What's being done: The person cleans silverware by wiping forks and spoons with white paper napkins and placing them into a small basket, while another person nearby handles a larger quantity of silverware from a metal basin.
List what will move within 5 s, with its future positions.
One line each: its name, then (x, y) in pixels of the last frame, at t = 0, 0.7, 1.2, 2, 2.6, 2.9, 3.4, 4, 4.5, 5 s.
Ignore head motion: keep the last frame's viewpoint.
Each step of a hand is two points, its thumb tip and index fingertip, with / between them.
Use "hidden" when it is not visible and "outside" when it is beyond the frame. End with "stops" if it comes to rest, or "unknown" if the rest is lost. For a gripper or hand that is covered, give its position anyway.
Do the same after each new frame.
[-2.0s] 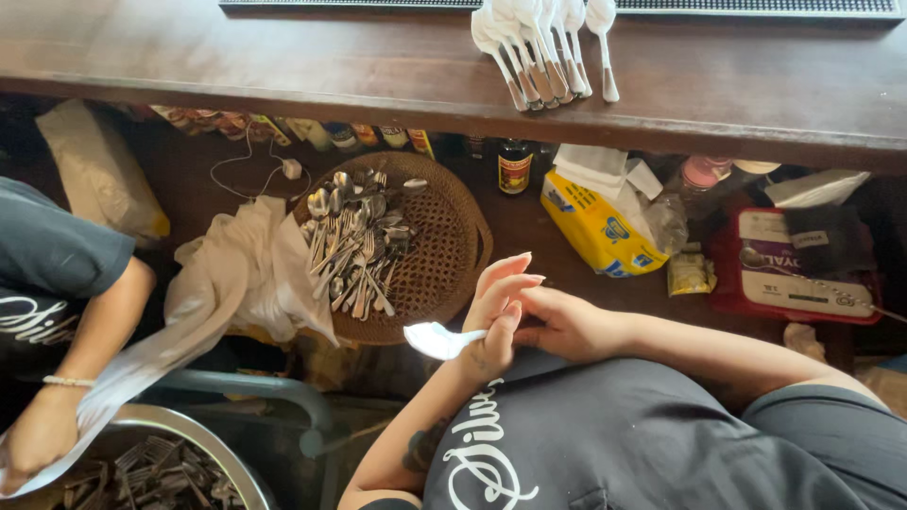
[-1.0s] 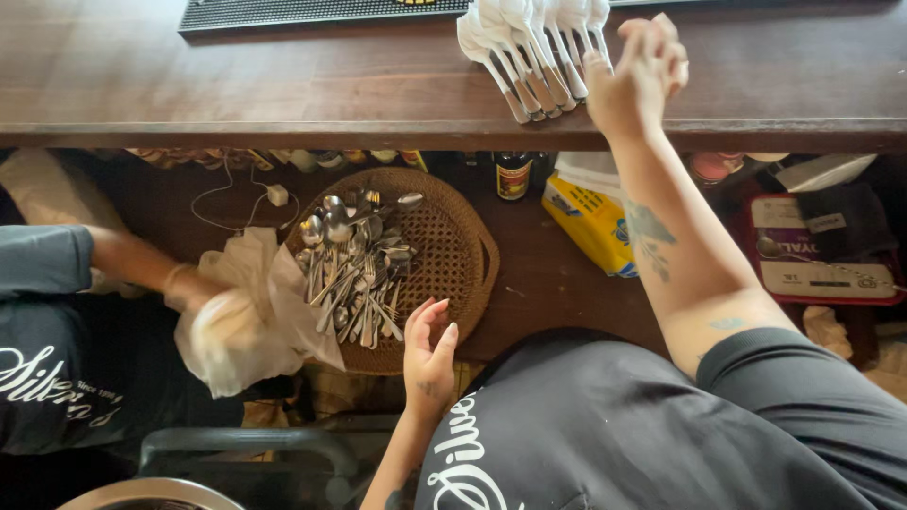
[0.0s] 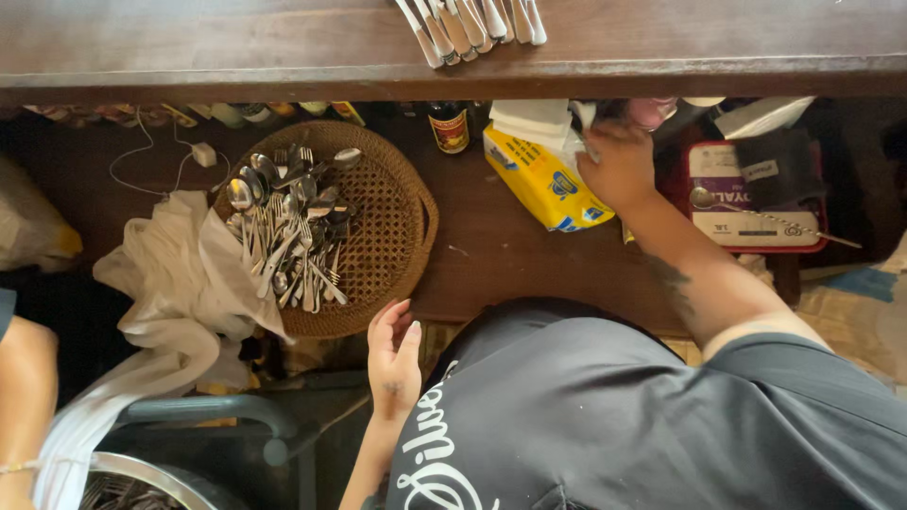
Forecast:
white paper napkin: hidden (516, 272) (519, 282) (497, 297) (504, 307) (503, 318) (491, 315) (468, 312) (416, 312) (459, 308)
left hand: (415, 327)/(407, 304) (496, 282)/(454, 238) (493, 290)/(445, 250) (473, 312)/(471, 292) (486, 315)/(479, 311) (475, 319)/(472, 295) (460, 313)/(466, 286) (433, 313)/(445, 288) (383, 315)/(387, 300) (436, 311)/(443, 306)
right hand: (586, 157)/(591, 131) (516, 259)/(507, 236) (508, 262)/(504, 241) (488, 280)/(479, 281) (489, 287)/(488, 290) (489, 295)/(483, 301) (482, 287)/(479, 290) (473, 285)/(470, 278) (479, 264)/(474, 260) (471, 256)/(465, 255)

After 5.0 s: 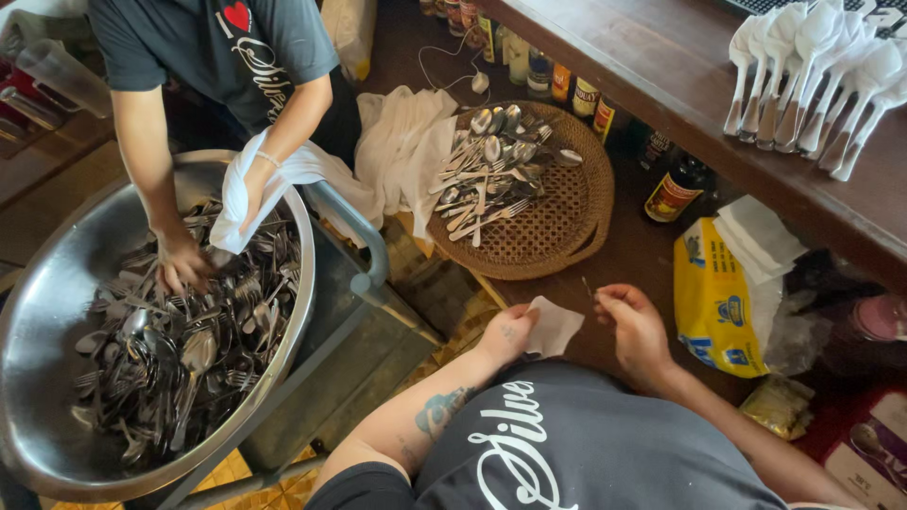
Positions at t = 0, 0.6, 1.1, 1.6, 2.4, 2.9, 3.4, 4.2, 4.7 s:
right hand: (608, 297)/(603, 293) (734, 240)/(743, 218) (748, 235)/(752, 229) (755, 230)/(754, 226) (739, 232)/(753, 223) (767, 218)/(776, 219) (780, 241)/(781, 239) (769, 241)/(776, 234) (768, 230)/(776, 226)

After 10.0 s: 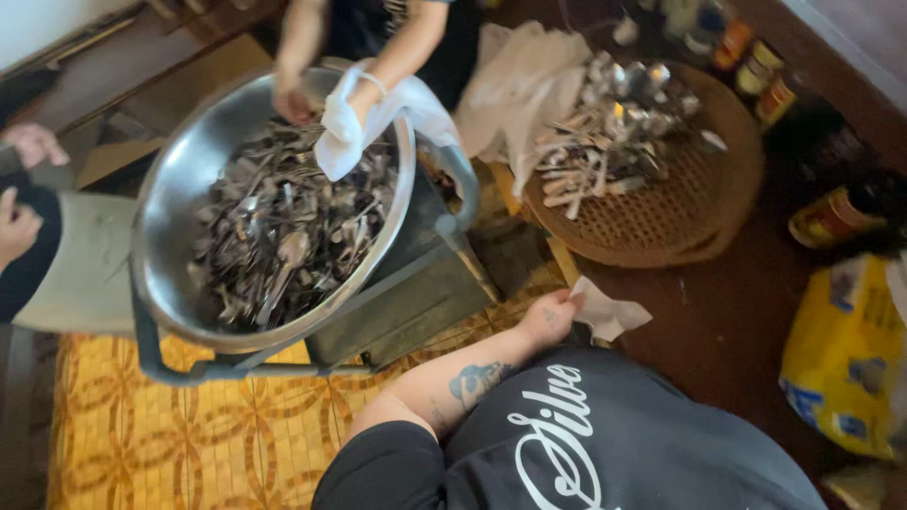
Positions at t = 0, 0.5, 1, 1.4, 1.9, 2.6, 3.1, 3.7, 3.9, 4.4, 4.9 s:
white paper napkin: (607, 312) (577, 292) (595, 251) (632, 255) (674, 241) (691, 241) (651, 231) (742, 279) (734, 291) (736, 297) (753, 290)
white paper napkin: hidden hidden (706, 258) (675, 255) (712, 255) (699, 303) (731, 324) (733, 339) (734, 342) (737, 346) (716, 345)
left hand: (580, 296)/(583, 306) (547, 273)/(556, 284) (580, 228)/(598, 226) (640, 257)/(656, 244) (682, 257)/(697, 244) (680, 239)/(706, 249) (636, 235)/(650, 232) (717, 279)/(752, 271) (720, 283)/(754, 270) (705, 325)/(742, 247) (722, 300)/(739, 260)

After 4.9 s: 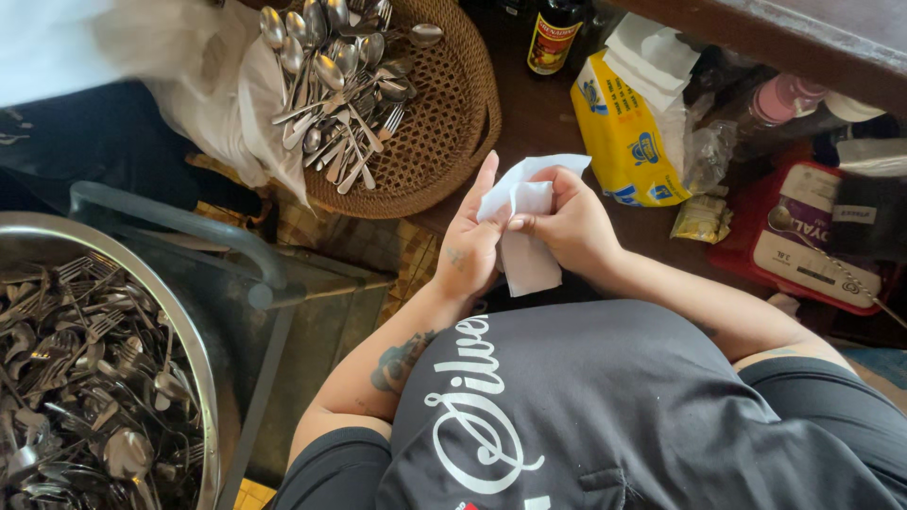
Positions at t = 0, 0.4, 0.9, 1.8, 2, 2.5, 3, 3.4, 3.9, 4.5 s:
white paper napkin: (520, 180) (509, 196) (494, 212) (484, 187) (475, 195) (464, 209) (463, 212) (468, 216) (472, 197) (448, 236)
white paper napkin: (529, 244) (529, 232) (522, 235) (518, 244) (509, 228) (501, 232) (503, 235) (510, 239) (500, 230) (464, 238)
left hand: (503, 207)/(496, 160) (497, 203)/(474, 160) (466, 210)/(465, 167) (471, 187)/(470, 148) (468, 190)/(470, 149) (465, 224)/(452, 152) (467, 229)/(452, 152) (474, 224)/(455, 160) (471, 208)/(452, 169) (406, 238)/(393, 195)
right hand: (509, 220)/(525, 193) (513, 223)/(536, 191) (609, 105)/(623, 76) (517, 250)/(495, 235) (514, 221)/(498, 192) (510, 218)/(498, 186) (507, 221)/(493, 188) (506, 227)/(493, 198) (499, 228)/(489, 200) (473, 196)/(470, 192)

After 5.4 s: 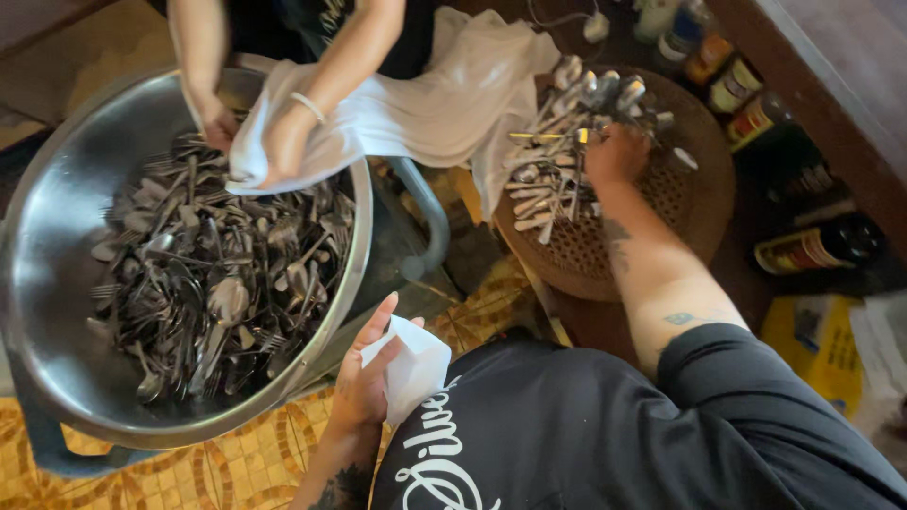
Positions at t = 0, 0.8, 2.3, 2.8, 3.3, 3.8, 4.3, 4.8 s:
white paper napkin: (410, 364) (416, 363) (536, 300) (583, 295) (610, 308) (699, 365) (683, 364) (709, 410)
white paper napkin: (418, 374) (429, 376) (540, 307) (584, 307) (611, 322) (700, 395) (687, 385) (716, 434)
metal fork and spoon: hidden (618, 130) (722, 389) (780, 411) (702, 419) (765, 367) (815, 481) (737, 456)
left hand: (397, 342)/(391, 301) (404, 343)/(404, 303) (535, 276)/(536, 258) (574, 267)/(582, 244) (611, 277)/(619, 251) (706, 368)/(725, 352) (678, 332)/(697, 322) (707, 356)/(733, 351)
right hand: (595, 129)/(610, 137) (602, 138)/(609, 133) (800, 361)/(753, 352) (837, 400)/(800, 384) (697, 427)/(675, 415) (731, 370)/(721, 369) (834, 496)/(788, 448) (742, 474)/(697, 429)

